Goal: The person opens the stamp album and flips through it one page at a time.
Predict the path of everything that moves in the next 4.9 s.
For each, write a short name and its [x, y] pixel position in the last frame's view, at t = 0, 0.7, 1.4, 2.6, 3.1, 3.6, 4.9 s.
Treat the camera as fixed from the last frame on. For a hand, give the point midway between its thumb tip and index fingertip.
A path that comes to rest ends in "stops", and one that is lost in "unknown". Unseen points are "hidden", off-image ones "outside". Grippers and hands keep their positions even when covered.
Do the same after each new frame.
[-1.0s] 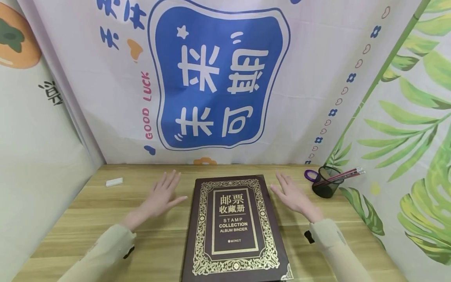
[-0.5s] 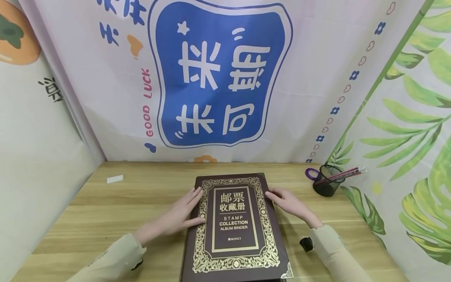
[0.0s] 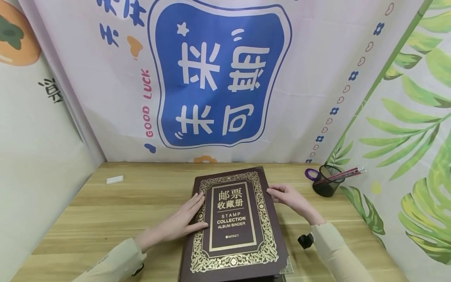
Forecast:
brown stamp album binder: [232, 222] [220, 219] [215, 223] [190, 229] [191, 230] [196, 228] [203, 228]
left hand: [200, 209] [203, 184] [222, 161] [137, 160] [131, 162] [118, 170] [120, 214]
right hand: [261, 189] [235, 161] [221, 157] [255, 215] [255, 215] [262, 212] [269, 209]

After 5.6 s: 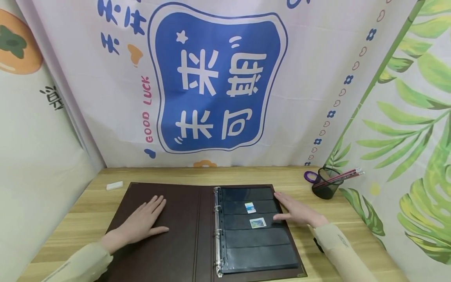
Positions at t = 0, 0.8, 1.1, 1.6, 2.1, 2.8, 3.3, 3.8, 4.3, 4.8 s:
black album page with two blue-yellow stamps: [254, 228] [254, 228] [254, 228] [254, 224] [253, 226] [252, 224] [247, 214] [235, 208] [233, 206] [220, 209]
left hand: [162, 214] [190, 225] unknown

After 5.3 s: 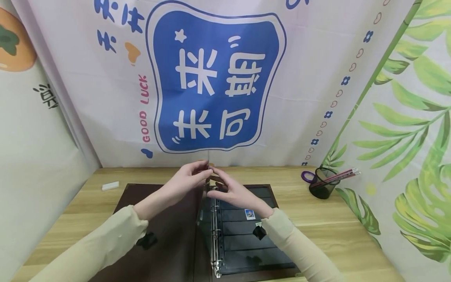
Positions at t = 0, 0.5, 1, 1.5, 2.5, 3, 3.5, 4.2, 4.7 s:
black album page with two blue-yellow stamps: [205, 215] [182, 214] [176, 227] [178, 229] stops
black album page with blue and green stamps: [250, 229] [250, 229] [250, 229] [250, 229] [254, 227] [254, 227] [254, 226] [246, 210] [238, 208]
left hand: [204, 166] [166, 176] [145, 201] [149, 211] [169, 220] unknown
right hand: [202, 178] [212, 185] [242, 192] [255, 196] [255, 199] [256, 200] [260, 188] [249, 162] [237, 158]

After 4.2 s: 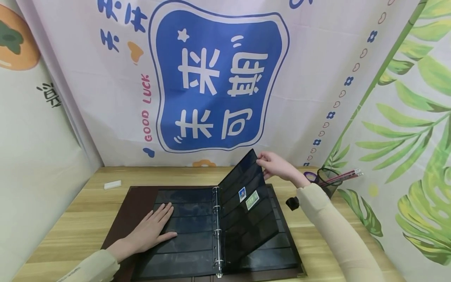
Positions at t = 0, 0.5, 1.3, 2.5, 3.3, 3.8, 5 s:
black album page with blue and green stamps: [247, 211] [239, 208] [226, 210] [182, 222] [177, 232] stops
black album page with two wide pale stamps: [271, 255] [271, 255] [271, 255] [271, 255] [271, 255] [256, 226] [256, 221]
right hand: [250, 162] [239, 158] [225, 173] [255, 191] [259, 199] [259, 200] [263, 180]

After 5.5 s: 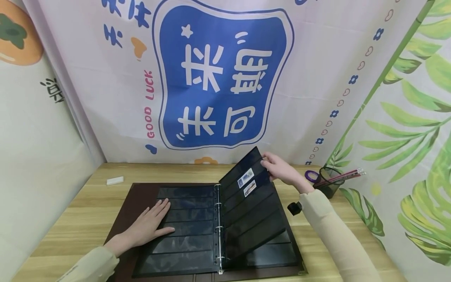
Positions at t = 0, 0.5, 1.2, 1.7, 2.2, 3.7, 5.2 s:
black album page with two wide pale stamps: [252, 208] [246, 207] [234, 210] [224, 213] [197, 209] [181, 229] [181, 229]
black album page with white-orange and white-blue stamps: [275, 252] [275, 252] [275, 252] [275, 252] [275, 252] [275, 252] [258, 226]
left hand: [167, 215] [169, 213] [214, 166] [217, 160] [188, 160] [159, 206] unknown
right hand: [253, 161] [241, 157] [226, 165] [214, 171] [237, 183] [261, 196] [259, 198]

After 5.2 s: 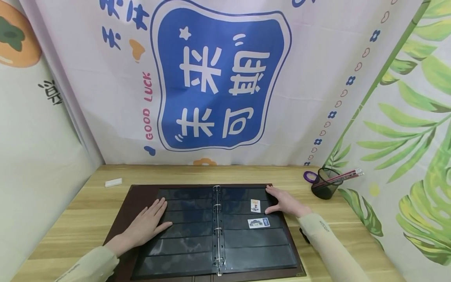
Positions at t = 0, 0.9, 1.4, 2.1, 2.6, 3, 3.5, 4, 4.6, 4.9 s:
black album page with white-orange and white-blue stamps: [255, 226] [256, 227] [256, 223] [251, 213] [244, 212] [238, 211] [232, 215] [222, 216] [183, 215] [176, 222]
right hand: [258, 199] [262, 191] [264, 185] [256, 168] [248, 164] [241, 163] [235, 171] [224, 173] [241, 180] [254, 187]

